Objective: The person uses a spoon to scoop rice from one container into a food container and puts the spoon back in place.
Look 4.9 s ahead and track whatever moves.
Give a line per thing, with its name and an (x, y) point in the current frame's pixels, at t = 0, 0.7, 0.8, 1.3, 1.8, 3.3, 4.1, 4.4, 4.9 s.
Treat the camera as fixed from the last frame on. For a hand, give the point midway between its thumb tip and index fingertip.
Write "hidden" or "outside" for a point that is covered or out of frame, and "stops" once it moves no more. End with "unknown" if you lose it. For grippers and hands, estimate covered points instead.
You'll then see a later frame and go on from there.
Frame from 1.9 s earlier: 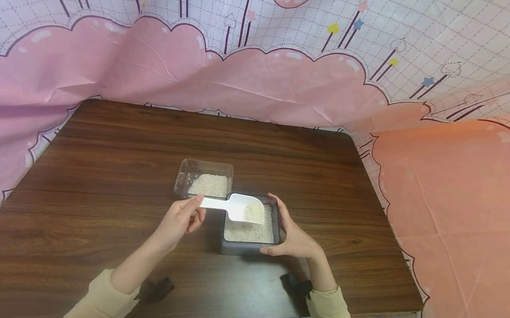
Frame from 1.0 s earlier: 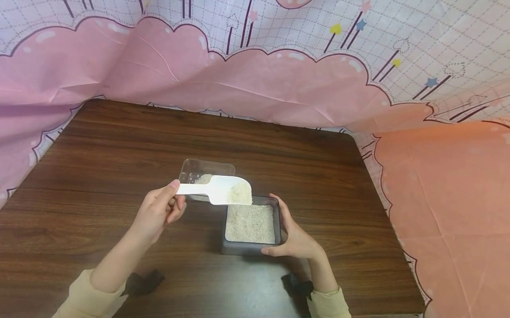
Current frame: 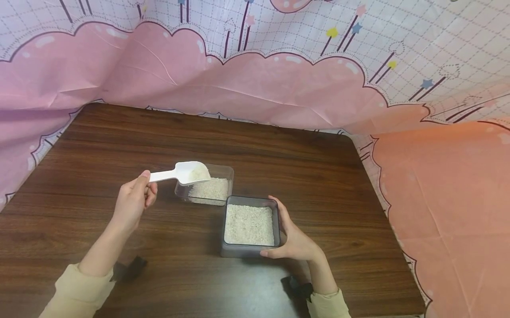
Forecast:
white plastic scoop: (180, 173) (181, 176) (182, 177) (181, 181) (180, 171) (225, 209) (233, 213) stops
left hand: (158, 181) (164, 181) (165, 180) (172, 185) (168, 179) (202, 206) (217, 211) (221, 212) (221, 212)

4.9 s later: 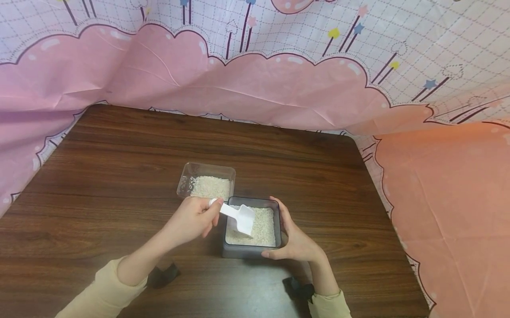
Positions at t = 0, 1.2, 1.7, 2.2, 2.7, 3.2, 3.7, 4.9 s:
white plastic scoop: (237, 216) (243, 220) (240, 217) (235, 211) (231, 207) (214, 196) (189, 185) (177, 179)
left hand: (223, 212) (228, 218) (220, 215) (211, 213) (204, 210) (184, 204) (158, 197) (158, 185)

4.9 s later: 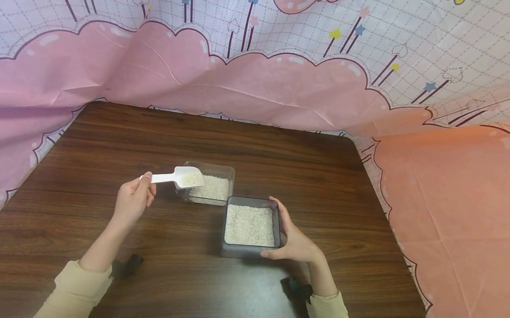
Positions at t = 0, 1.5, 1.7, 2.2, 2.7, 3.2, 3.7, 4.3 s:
white plastic scoop: (177, 178) (184, 171) (194, 180) (218, 201) (230, 212) (237, 215) (241, 218) (244, 219)
left hand: (157, 183) (159, 178) (164, 183) (194, 198) (210, 209) (221, 212) (223, 216) (229, 217)

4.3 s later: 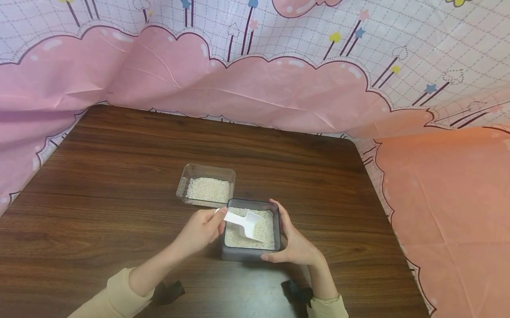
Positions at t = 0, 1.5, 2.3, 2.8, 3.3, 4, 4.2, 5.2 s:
white plastic scoop: (244, 222) (231, 208) (205, 189) (185, 176) (182, 176) (192, 181) (192, 182) (204, 190)
left hand: (229, 220) (204, 209) (176, 195) (159, 185) (160, 181) (175, 182) (178, 181) (178, 190)

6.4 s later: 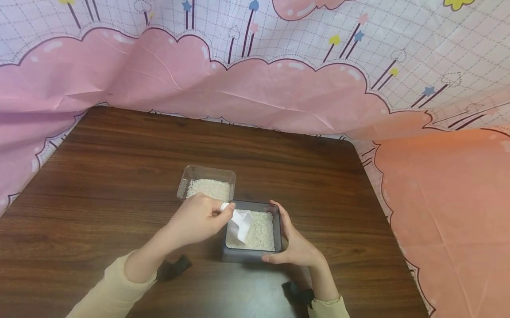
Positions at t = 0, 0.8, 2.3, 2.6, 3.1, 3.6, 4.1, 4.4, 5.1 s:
white plastic scoop: (237, 220) (242, 225) (232, 212) (228, 206) (201, 186) (175, 175) (178, 179) (179, 181) (188, 175)
left hand: (228, 216) (230, 220) (208, 213) (200, 209) (172, 193) (152, 184) (158, 183) (163, 182) (166, 183)

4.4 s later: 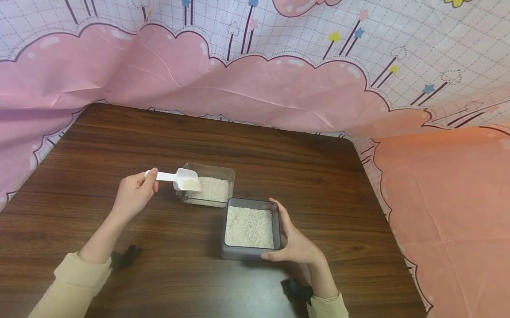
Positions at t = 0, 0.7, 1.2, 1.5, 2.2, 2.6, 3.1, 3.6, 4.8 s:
white plastic scoop: (178, 178) (187, 173) (219, 207) (231, 213) (240, 220) (242, 224) (243, 224) (242, 224) (217, 203)
left hand: (162, 180) (165, 181) (196, 205) (211, 210) (226, 218) (227, 223) (227, 223) (223, 223) (186, 208)

